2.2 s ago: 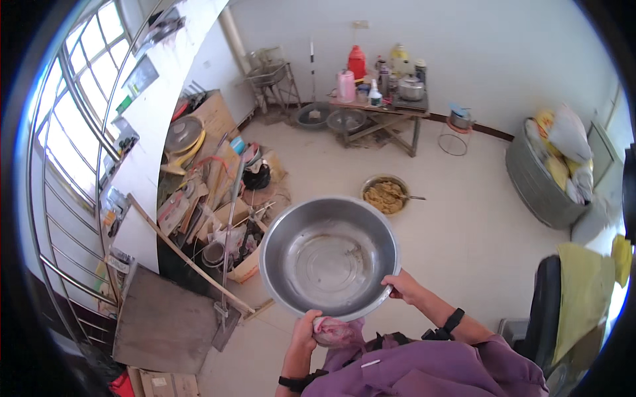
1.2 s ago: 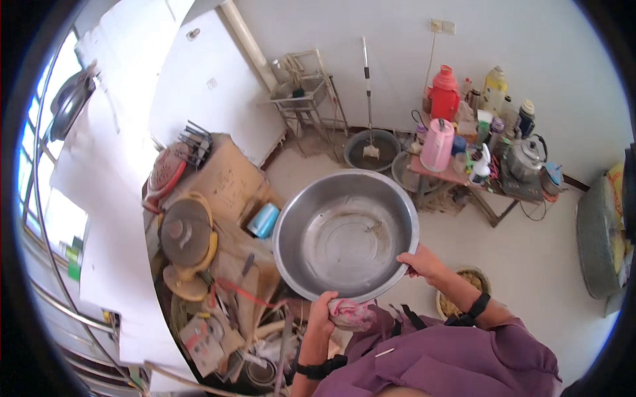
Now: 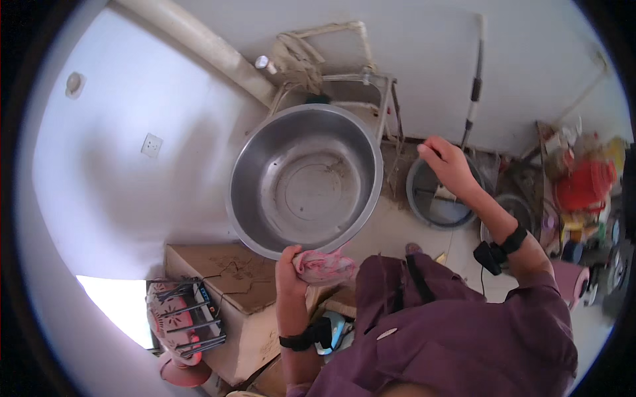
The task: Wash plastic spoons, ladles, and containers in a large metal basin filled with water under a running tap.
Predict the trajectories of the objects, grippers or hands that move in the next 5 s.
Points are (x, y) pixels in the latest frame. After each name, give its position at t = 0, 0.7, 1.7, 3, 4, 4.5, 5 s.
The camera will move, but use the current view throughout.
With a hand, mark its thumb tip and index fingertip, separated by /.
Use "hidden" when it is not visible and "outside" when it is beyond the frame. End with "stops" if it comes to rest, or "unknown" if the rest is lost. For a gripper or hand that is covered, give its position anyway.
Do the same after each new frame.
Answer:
large stainless steel basin: (305, 182) (277, 110) (290, 108) (268, 118) (291, 106) (287, 101) (283, 105)
pink and white dishcloth: (324, 268) (270, 158) (269, 160) (244, 166) (267, 159) (269, 154) (267, 162)
left hand: (297, 245)/(299, 248) (264, 142)/(269, 144) (267, 144)/(274, 146) (244, 150)/(250, 152) (266, 143)/(273, 145) (267, 141)/(273, 142) (265, 148)/(270, 150)
right hand: (423, 149)/(427, 154) (254, 71)/(266, 60) (330, 66)/(346, 52) (316, 105)/(322, 98) (331, 91)/(340, 81) (328, 88)/(335, 79) (319, 86)/(327, 82)

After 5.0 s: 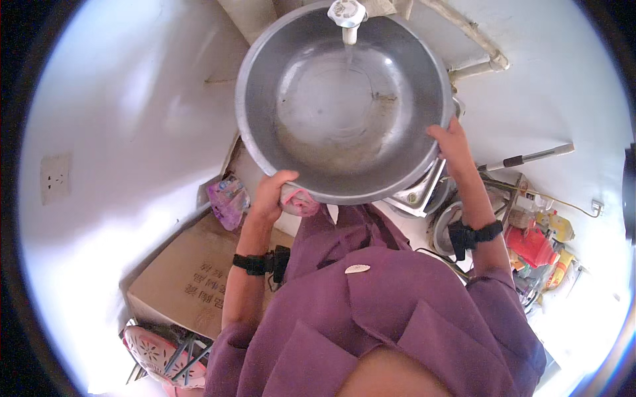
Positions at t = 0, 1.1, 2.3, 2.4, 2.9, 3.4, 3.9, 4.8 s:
large stainless steel basin: (344, 103) (407, 116) (349, 108) (349, 108) (347, 105) (349, 103) (353, 105) (358, 107)
pink and white dishcloth: (298, 200) (366, 209) (293, 171) (291, 169) (280, 169) (251, 201) (294, 187) (278, 221)
left hand: (293, 174)/(297, 171) (373, 177)/(370, 182) (287, 136)/(273, 128) (286, 135)/(271, 126) (283, 126)/(266, 113) (236, 151)/(247, 157) (292, 146)/(294, 150) (273, 172)/(283, 176)
right hand: (433, 129)/(435, 115) (436, 68)/(461, 67) (430, 146)/(431, 142) (426, 146)/(428, 142) (410, 144)/(411, 137) (408, 145)/(406, 142) (390, 161)/(392, 159) (403, 164)/(399, 164)

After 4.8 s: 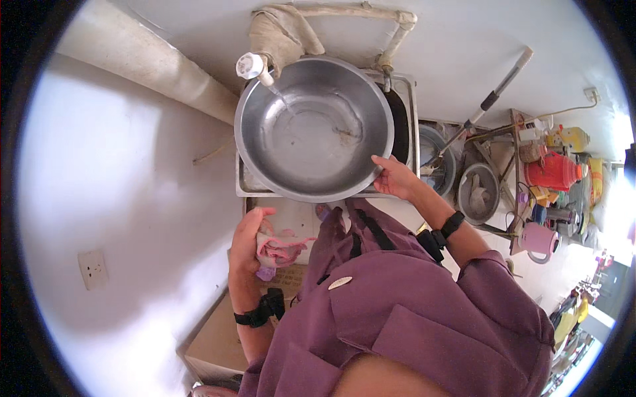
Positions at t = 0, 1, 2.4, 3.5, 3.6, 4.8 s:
pink and white dishcloth: (280, 248) (335, 241) (387, 195) hidden hidden hidden
left hand: (259, 210)/(272, 211) (331, 206)/(341, 213) (293, 225)/(283, 209) (285, 201)/(284, 187) (281, 202)/(280, 189) (266, 181)/(271, 175)
right hand: (375, 157)/(374, 159) (378, 171)/(378, 172) (377, 165)/(377, 169) (250, 86)/(253, 76) (246, 89)/(248, 80) (366, 168)/(378, 146)

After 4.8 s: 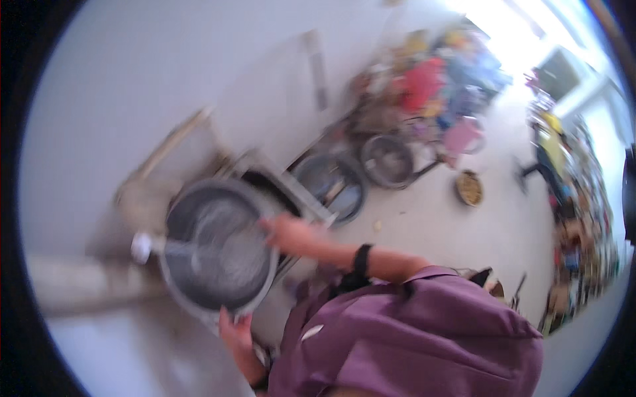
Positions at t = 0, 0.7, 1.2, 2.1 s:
left hand: (225, 313)/(226, 306) (231, 317)/(233, 316) (212, 333)/(203, 332) (209, 307)/(195, 315)
right hand: (271, 245)/(266, 223) (269, 227)/(274, 223) (319, 198)/(313, 183) (312, 223)/(314, 199)

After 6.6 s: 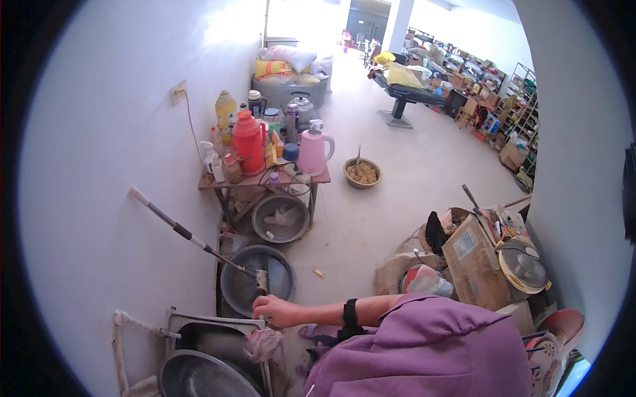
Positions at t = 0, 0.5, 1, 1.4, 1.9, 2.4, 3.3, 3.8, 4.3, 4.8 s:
right hand: (264, 319)/(257, 315) (264, 329)/(253, 319) (255, 338)/(247, 332) (254, 337)/(244, 330) (251, 340)/(239, 340) (242, 346)/(234, 345) (246, 338)/(229, 337) (242, 345)/(226, 342) (246, 342)/(234, 342) (250, 346)/(240, 344)

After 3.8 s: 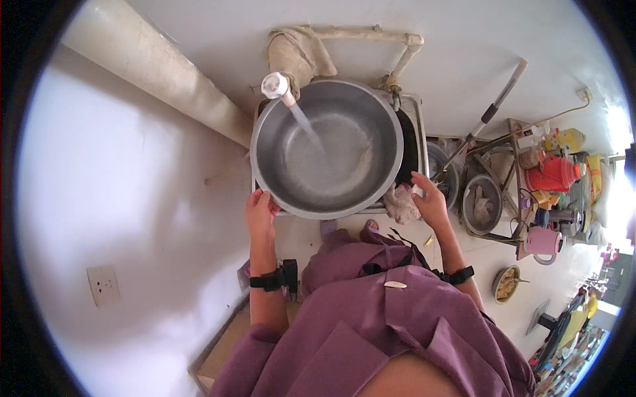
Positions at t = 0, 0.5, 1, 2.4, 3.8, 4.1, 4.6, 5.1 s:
left hand: (265, 192)/(266, 188) (242, 200)/(265, 190) (249, 197)/(264, 191) (279, 183)/(277, 182) (286, 187)/(284, 176) stops
right hand: (415, 192)/(416, 174) (416, 195)/(412, 180) (412, 200)/(411, 187) (378, 187)/(381, 183) (289, 76)/(258, 66) (285, 81)/(267, 87) (285, 85)/(270, 101) (281, 88)/(267, 100)

